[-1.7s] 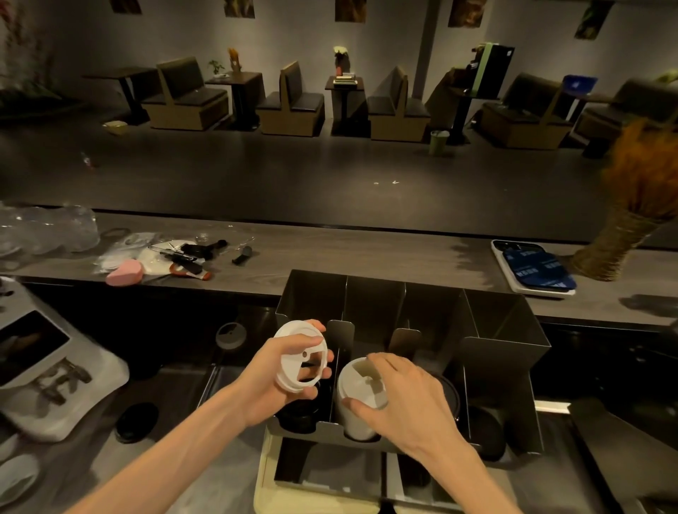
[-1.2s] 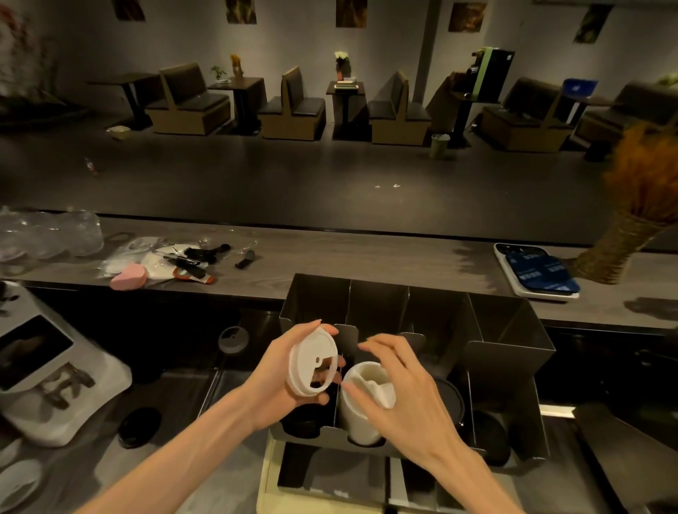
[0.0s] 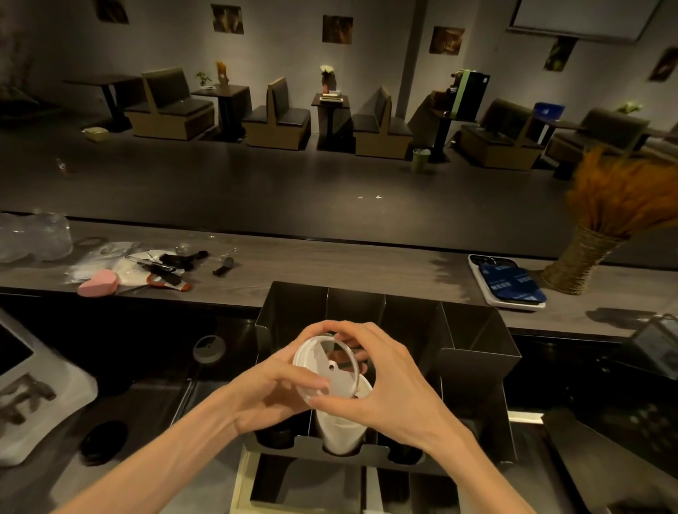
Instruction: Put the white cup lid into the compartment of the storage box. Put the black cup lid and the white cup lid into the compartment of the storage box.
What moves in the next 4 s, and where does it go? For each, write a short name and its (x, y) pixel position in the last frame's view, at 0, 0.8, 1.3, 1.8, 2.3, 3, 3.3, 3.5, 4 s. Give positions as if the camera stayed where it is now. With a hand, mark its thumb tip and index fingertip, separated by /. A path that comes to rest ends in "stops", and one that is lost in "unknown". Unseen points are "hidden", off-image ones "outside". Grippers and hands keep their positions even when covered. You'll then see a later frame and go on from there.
white cup lid: (326, 371) (344, 395) stops
white cup lid: (209, 350) (209, 350) (209, 350) (209, 350) (209, 350) (209, 350) (205, 352) (193, 364) (165, 414)
left hand: (330, 388)/(346, 331) (308, 379)/(304, 386) (291, 392)/(292, 398) (198, 415)/(204, 407) (97, 477)/(100, 468) (119, 460)/(107, 422) (104, 482)/(105, 441) (114, 481)/(105, 446) (111, 457)/(101, 441)
right hand: (312, 395)/(323, 329) (334, 420)/(341, 350) (319, 419)/(332, 353) (173, 424)/(183, 391) (117, 449)/(130, 424) (166, 387)/(180, 375) (179, 385)/(192, 365) (167, 398)/(180, 373) (152, 466)/(151, 418)

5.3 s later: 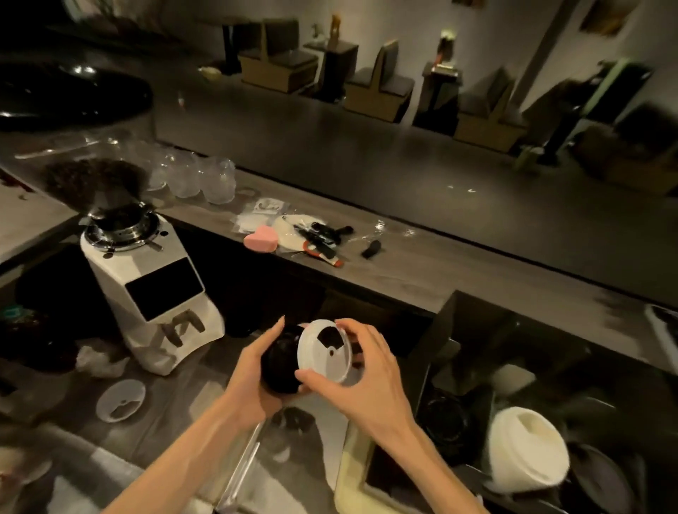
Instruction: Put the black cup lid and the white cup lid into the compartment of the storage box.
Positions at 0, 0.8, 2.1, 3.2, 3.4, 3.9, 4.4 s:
white cup lid: (324, 352) (532, 422) (513, 437) (532, 434) stops
black cup lid: (284, 361) (508, 410) (474, 436) (464, 429) (464, 429) (463, 428) (457, 428)
left hand: (289, 321)/(314, 339) (540, 421)/(517, 387) (473, 475)/(483, 400) (471, 479)/(446, 403) (463, 458)/(461, 387) (433, 437)/(437, 372) (397, 422)/(396, 379)
right hand: (300, 378)/(335, 320) (534, 445)/(567, 392) (530, 456)/(544, 421) (463, 443)/(476, 395) (455, 443)/(471, 412) (454, 446)/(468, 388) (436, 437)/(457, 384)

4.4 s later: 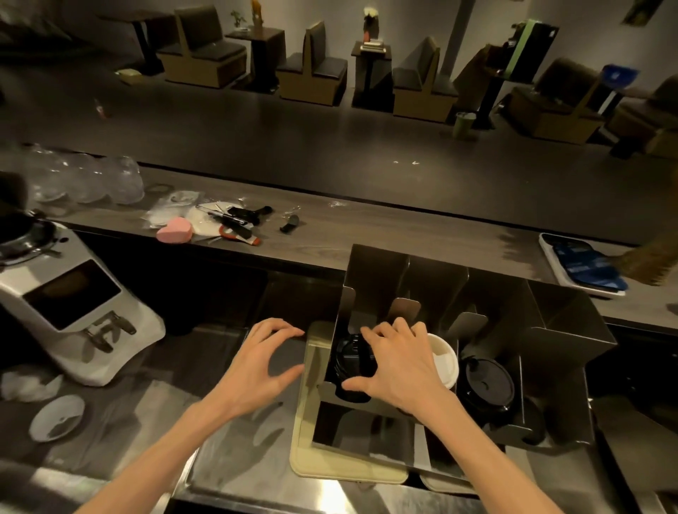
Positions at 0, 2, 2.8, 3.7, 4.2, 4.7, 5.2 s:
white cup lid: (57, 418) (67, 410) (105, 434) (109, 353) (181, 321) (291, 313) (334, 313)
black cup lid: hidden (173, 327) (154, 402) (165, 325) (246, 294) (343, 312) (369, 296)
left hand: (307, 369)/(305, 333) (105, 437)/(101, 417) (137, 455)/(120, 421) (147, 352)/(151, 329) (222, 309)/(224, 286) (317, 300)/(334, 295) (353, 332)/(358, 286)
right hand: (339, 373)/(362, 327) (162, 372)/(168, 342) (156, 430)/(158, 379) (154, 303)/(184, 347) (232, 291)/(235, 282) (326, 281)/(316, 264) (342, 289)/(353, 248)

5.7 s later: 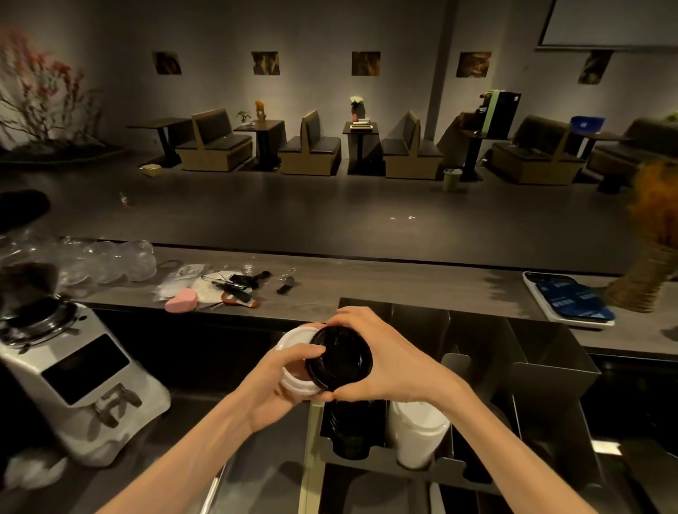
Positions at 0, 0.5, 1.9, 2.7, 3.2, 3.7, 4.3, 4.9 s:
white cup lid: (302, 361) (296, 369) (292, 382) (321, 378) (405, 374) (431, 396) (417, 401) (414, 404)
black cup lid: (338, 358) (339, 364) (348, 407) (360, 420) stops
left hand: (329, 355)/(336, 336) (321, 362)/(327, 340) (300, 357)/(317, 356) (322, 358)/(350, 354) (405, 369)/(421, 368) (420, 400)/(415, 383) (401, 395)/(398, 383) (396, 392)/(395, 381)
right hand: (333, 392)/(326, 317) (330, 387)/(341, 334) (334, 415)/(364, 397) (329, 423)/(334, 337) (388, 414)/(405, 323) (414, 415)/(441, 372) (397, 409)/(429, 384) (400, 423)/(421, 386)

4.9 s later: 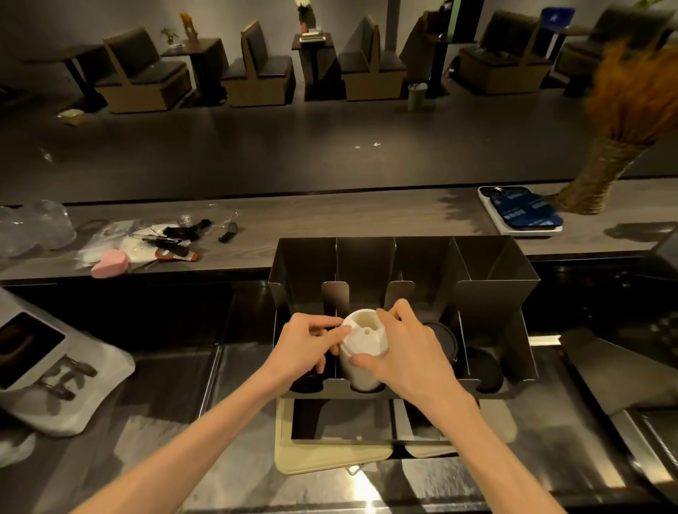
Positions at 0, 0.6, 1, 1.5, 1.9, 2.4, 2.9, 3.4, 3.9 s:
left hand: (343, 326)/(344, 315) (336, 324)/(340, 320) (292, 362)/(298, 339) (287, 360)/(295, 345) (323, 342)/(331, 314) (363, 351)/(363, 309) (405, 344)/(408, 309) (441, 356)/(432, 337) (440, 359)/(433, 334)
right hand: (348, 355)/(370, 316) (346, 353)/(372, 302) (316, 429)/(309, 372) (300, 402)/(290, 346) (344, 340)/(342, 318) (365, 348)/(375, 310) (429, 340)/(435, 305) (442, 352)/(449, 318) (441, 352)/(447, 319)

